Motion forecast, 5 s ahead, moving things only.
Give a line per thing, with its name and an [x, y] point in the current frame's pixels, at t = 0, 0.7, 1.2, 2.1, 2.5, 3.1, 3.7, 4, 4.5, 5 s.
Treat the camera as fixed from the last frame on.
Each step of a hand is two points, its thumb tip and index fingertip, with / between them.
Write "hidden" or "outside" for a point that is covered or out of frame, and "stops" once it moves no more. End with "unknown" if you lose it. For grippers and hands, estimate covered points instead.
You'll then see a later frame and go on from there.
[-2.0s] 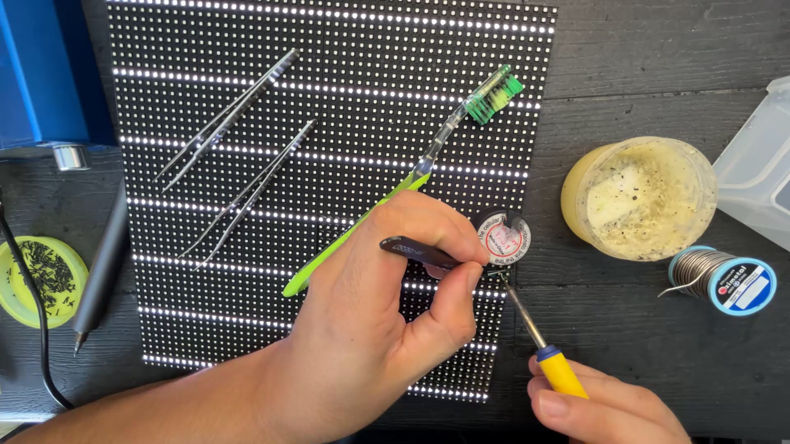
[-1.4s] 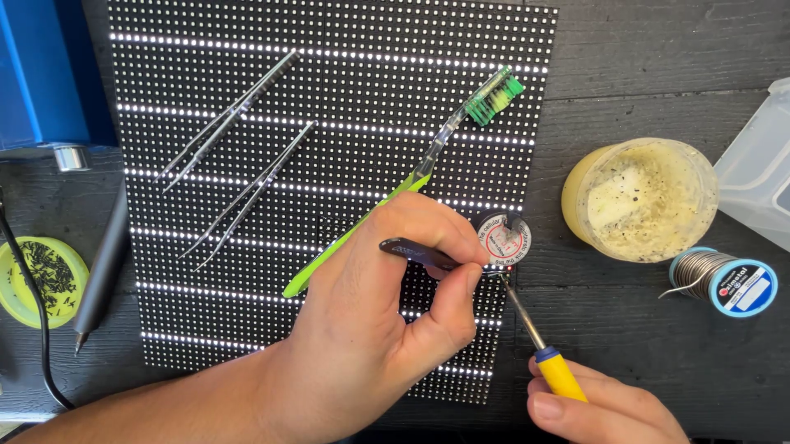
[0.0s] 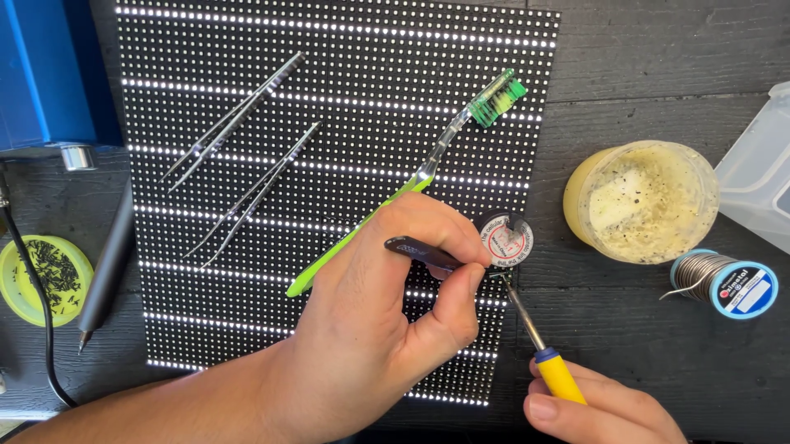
yellow and blue soldering iron: [560, 379] [560, 381] [561, 382] [579, 390] [591, 395] stops
black curved tweezers: [442, 258] [440, 258] [442, 259] [444, 258] [449, 259] stops
left hand: [473, 265]/[472, 250] [474, 262]/[470, 251] [473, 264]/[472, 249] [476, 262]/[475, 247] [480, 264]/[479, 249] [485, 262]/[488, 250] [489, 258]/[490, 249] [488, 259]/[489, 253] stops
right hand: outside/[532, 406] outside/[531, 407] outside/[531, 408] outside/[545, 418] outside/[557, 425] outside/[560, 415] outside/[562, 421] stops

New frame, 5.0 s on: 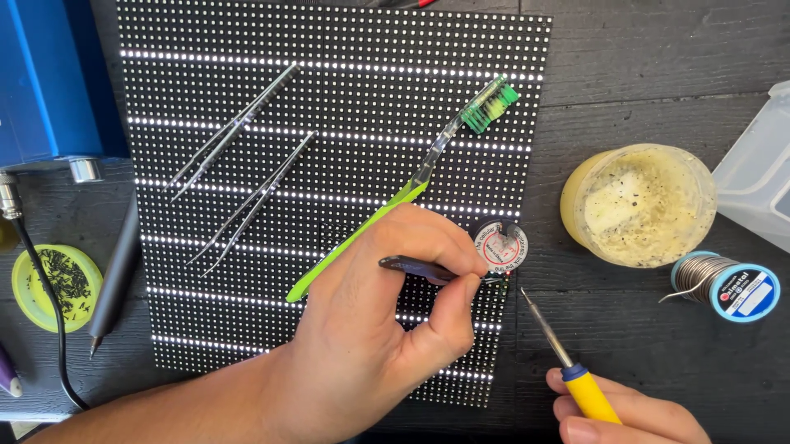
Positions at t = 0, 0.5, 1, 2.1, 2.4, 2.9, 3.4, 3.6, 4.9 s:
yellow and blue soldering iron: [591, 398] [592, 398] [591, 397] [592, 396] [592, 397] [593, 398] [600, 431] outside outside
black curved tweezers: [436, 271] [435, 271] [436, 272] [437, 272] [439, 273] [422, 267] [400, 322] outside outside
left hand: [468, 270]/[465, 263] [467, 273]/[465, 259] [468, 271]/[464, 262] [468, 274]/[466, 261] [468, 274]/[466, 261] [460, 272]/[456, 257] [450, 344]/[424, 318] outside outside
right hand: outside/[561, 426] outside/[558, 424] outside/[561, 423] outside/[564, 423] outside/[565, 424] outside/[567, 425] outside outside outside

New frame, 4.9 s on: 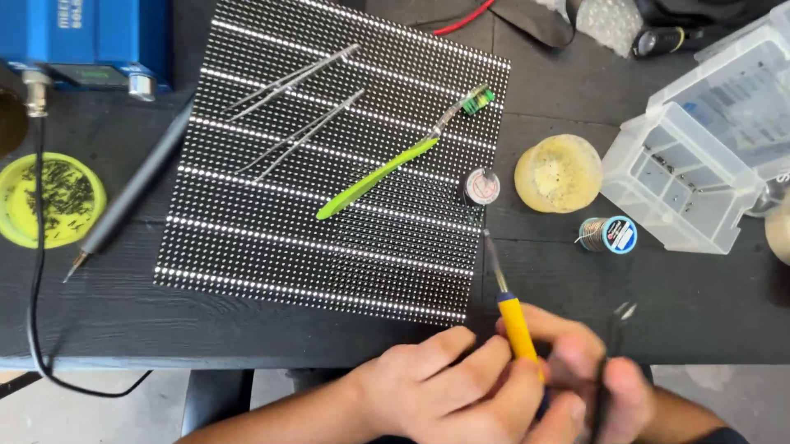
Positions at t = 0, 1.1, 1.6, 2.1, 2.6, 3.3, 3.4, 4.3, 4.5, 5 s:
yellow and blue soldering iron: [518, 333] [384, 270] [309, 294] [311, 322] [317, 323] [328, 359] [338, 368] [359, 380] [358, 381] [297, 366]
black curved tweezers: [602, 376] hidden hidden [543, 334] [467, 330] [517, 301] [515, 301] [516, 300] [514, 293] [495, 291]
small copper wire spool with white label: [480, 186] [480, 186] [483, 255] [447, 318] [447, 323] [447, 330] [448, 328] [441, 322] [443, 312] [437, 306]
left hand: [535, 383]/[571, 392] [397, 316]/[432, 296] [391, 339]/[376, 311] [379, 354]/[363, 346] [377, 344]/[371, 341] [370, 377]/[380, 380] [376, 394]/[385, 385] [390, 386]/[395, 389] [391, 388]/[394, 395] [359, 401]/[358, 390]
right hand: [625, 371]/[526, 351] [538, 240]/[524, 215] [461, 280]/[461, 237] [419, 356]/[426, 336] [396, 358]/[388, 315] [438, 358]/[426, 325] [436, 353]/[423, 321] [440, 349]/[450, 337] [442, 336]/[450, 321] [439, 322]/[445, 313]

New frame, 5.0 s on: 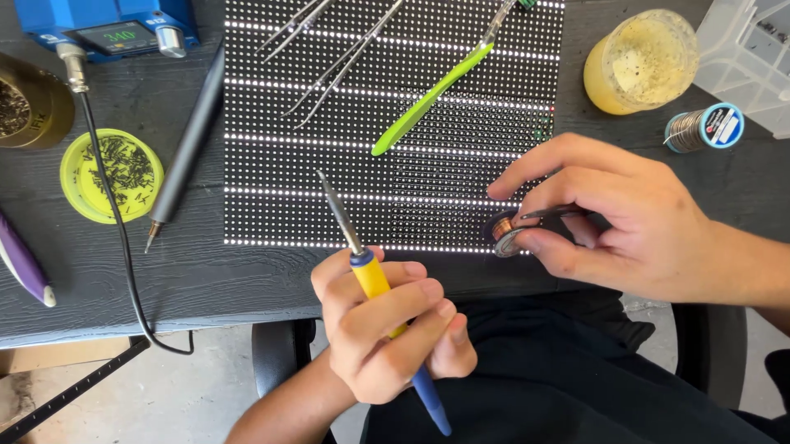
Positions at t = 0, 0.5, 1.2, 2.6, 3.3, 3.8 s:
yellow and blue soldering iron: [379, 296] [381, 277] [389, 256] [483, 319] [380, 263] [380, 213]
black curved tweezers: [564, 211] [544, 215] [524, 225] [643, 196] stops
small copper wire spool with white label: [505, 232] [499, 229] [499, 229] [488, 222] stops
blue solder wire spool: [705, 128] [705, 128] [705, 128] [705, 128] [560, 281] [535, 285]
left hand: [451, 324]/[446, 315] [446, 308]/[441, 300] [419, 259]/[431, 285] [472, 391]/[459, 324] [330, 275]/[331, 254] [346, 213]/[341, 210]
right hand: [523, 237]/[527, 228] [508, 226]/[507, 207] [507, 240]/[504, 192] [742, 153]/outside [530, 284]/[568, 268] [498, 275]/[524, 255]

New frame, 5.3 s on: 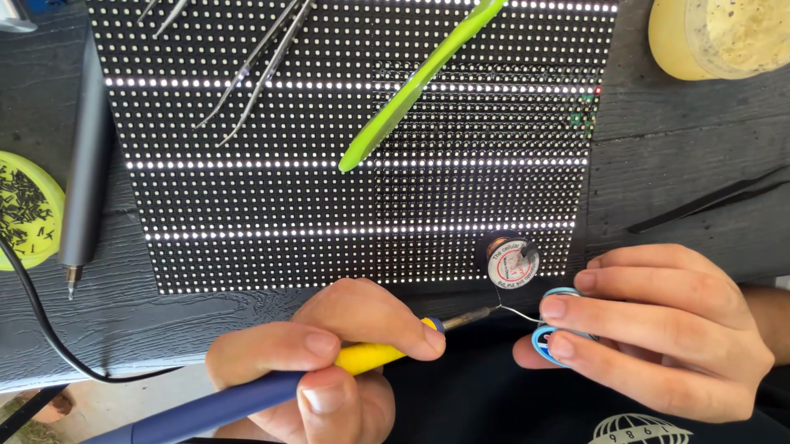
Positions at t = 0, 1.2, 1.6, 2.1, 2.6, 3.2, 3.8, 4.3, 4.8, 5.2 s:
blue solder wire spool: [564, 328] [563, 325] [590, 323] [573, 319] [567, 316] [565, 314] [588, 314] [567, 313] stops
right hand: [526, 341]/[563, 339] [530, 341]/[566, 337] [550, 344]/[600, 325] [537, 339]/[572, 324] [529, 338]/[565, 322] [528, 335]/[561, 318] [546, 341]/[596, 321] [528, 333]/[564, 320] stops

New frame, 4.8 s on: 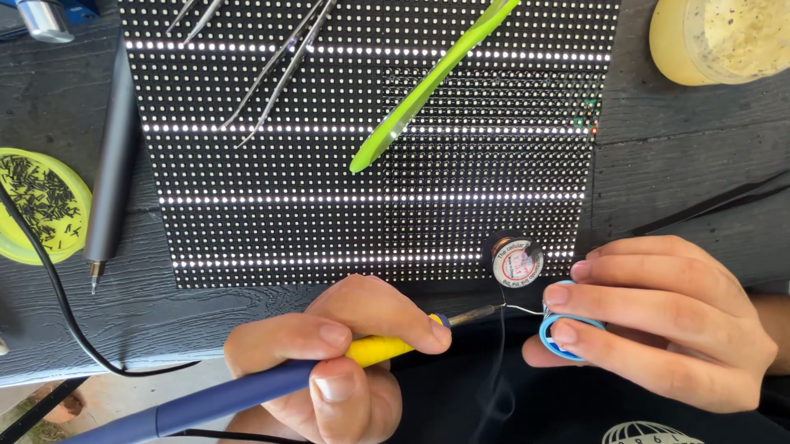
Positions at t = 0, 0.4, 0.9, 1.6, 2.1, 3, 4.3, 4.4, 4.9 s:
yellow and blue soldering iron: [385, 347] [385, 345] [393, 349] [437, 378] [429, 419] [396, 356] [401, 313] stops
black curved tweezers: [718, 201] [718, 201] [718, 201] [718, 201] [718, 201] [788, 318] [605, 344] stops
blue solder wire spool: [570, 321] [568, 321] [590, 327] outside [785, 90] stops
left hand: [328, 375]/[327, 343] [328, 372]/[327, 340] [337, 375]/[335, 343] [361, 400]/[362, 355] outside/[351, 394] [334, 377]/[332, 344] [352, 334]/[349, 309] stops
right hand: [532, 342]/[564, 326] [530, 340]/[561, 322] [554, 353]/[598, 333] outside outside [730, 345]/outside [571, 311]/[563, 304] stops

